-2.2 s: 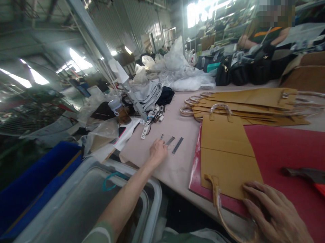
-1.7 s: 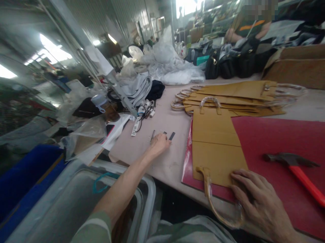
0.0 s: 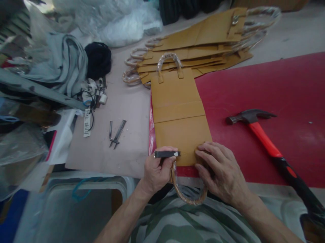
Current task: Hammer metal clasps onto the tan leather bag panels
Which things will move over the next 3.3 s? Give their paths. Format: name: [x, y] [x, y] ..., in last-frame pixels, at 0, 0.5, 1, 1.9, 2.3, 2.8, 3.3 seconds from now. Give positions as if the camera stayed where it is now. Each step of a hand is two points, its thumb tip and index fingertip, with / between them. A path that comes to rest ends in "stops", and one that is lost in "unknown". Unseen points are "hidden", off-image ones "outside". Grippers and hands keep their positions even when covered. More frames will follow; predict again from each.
red-handled claw hammer: [272, 148] [272, 148] [272, 148] [272, 148] [272, 148] [277, 157] hidden
flat dark metal chisel punch: [167, 154] [169, 155] [174, 155] [178, 154] [181, 153] [187, 150] [189, 149]
left hand: [173, 156]/[174, 152] [175, 158]/[177, 153] [180, 157]/[182, 153] [183, 156]/[188, 153] [184, 157]/[188, 154] stops
right hand: [199, 165]/[196, 155] [200, 165]/[197, 155] [200, 165]/[197, 156] [200, 165]/[197, 157] [208, 166]/[205, 158] [270, 162]/[271, 161] outside

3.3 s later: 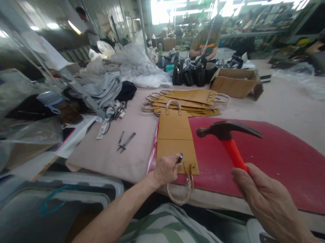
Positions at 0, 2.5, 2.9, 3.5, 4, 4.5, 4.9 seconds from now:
red-handled claw hammer: [238, 159] hidden [229, 160] stops
flat dark metal chisel punch: [180, 158] hidden [172, 149] [161, 155] [164, 158] stops

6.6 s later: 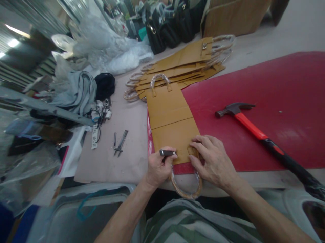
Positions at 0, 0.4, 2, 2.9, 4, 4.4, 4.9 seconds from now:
red-handled claw hammer: [258, 134] [258, 134] hidden hidden [254, 140] stops
flat dark metal chisel punch: [167, 153] [168, 155] [173, 147] [175, 145] [176, 155] [137, 135] [140, 142]
left hand: [174, 154]/[175, 151] [174, 155]/[175, 155] [175, 154]/[177, 152] [176, 154]/[177, 153] [176, 156]/[178, 154] [142, 137]/[143, 138] [118, 142]/[121, 142]

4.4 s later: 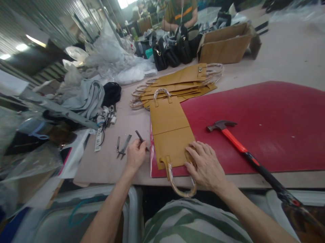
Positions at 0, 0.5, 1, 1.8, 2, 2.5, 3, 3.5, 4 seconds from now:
red-handled claw hammer: [240, 146] [240, 146] [240, 146] [240, 146] [240, 146] [240, 146] [235, 143] [224, 138] [204, 161]
flat dark metal chisel punch: [141, 139] [142, 146] stops
thin round metal hole punch: [118, 144] [118, 144] [118, 138] [164, 149] [167, 150] [170, 149] [173, 149] [174, 149] [176, 153]
left hand: [145, 141]/[146, 142] [122, 145]/[123, 145] [121, 142]/[118, 144] [169, 144]/[166, 147] [169, 145]/[166, 147] [173, 150]/[174, 151] [176, 152]/[177, 154] stops

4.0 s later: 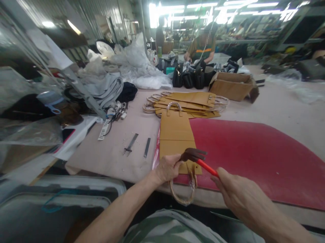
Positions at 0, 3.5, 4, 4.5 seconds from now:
tan leather bag panel with metal clasp: [191, 98] [191, 98] [193, 97] [187, 106]
red-handled claw hammer: [211, 170] [229, 164] stops
left hand: [180, 161]/[181, 162] [190, 113]/[191, 110] [222, 108]/[225, 103] [190, 125]/[191, 128]
right hand: [219, 172]/[224, 182] [190, 166]/[193, 157] unknown

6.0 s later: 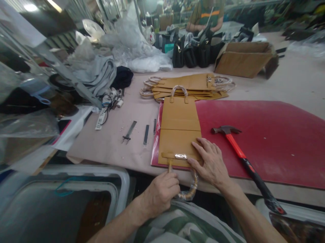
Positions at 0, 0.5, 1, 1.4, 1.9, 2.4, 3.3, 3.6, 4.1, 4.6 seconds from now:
two-pronged metal punch: [129, 132] [129, 132] [129, 132] [132, 128] [131, 129] [150, 150] [152, 160] [150, 159] [146, 159] [148, 163]
left hand: [173, 187]/[176, 198] [176, 190]/[179, 197] [169, 176]/[174, 175] [134, 132]/[130, 130] [141, 129]/[137, 131] [154, 148]/[155, 144] [159, 155]/[160, 150] [159, 154]/[160, 149] [159, 152]/[160, 147] [161, 154]/[163, 148]

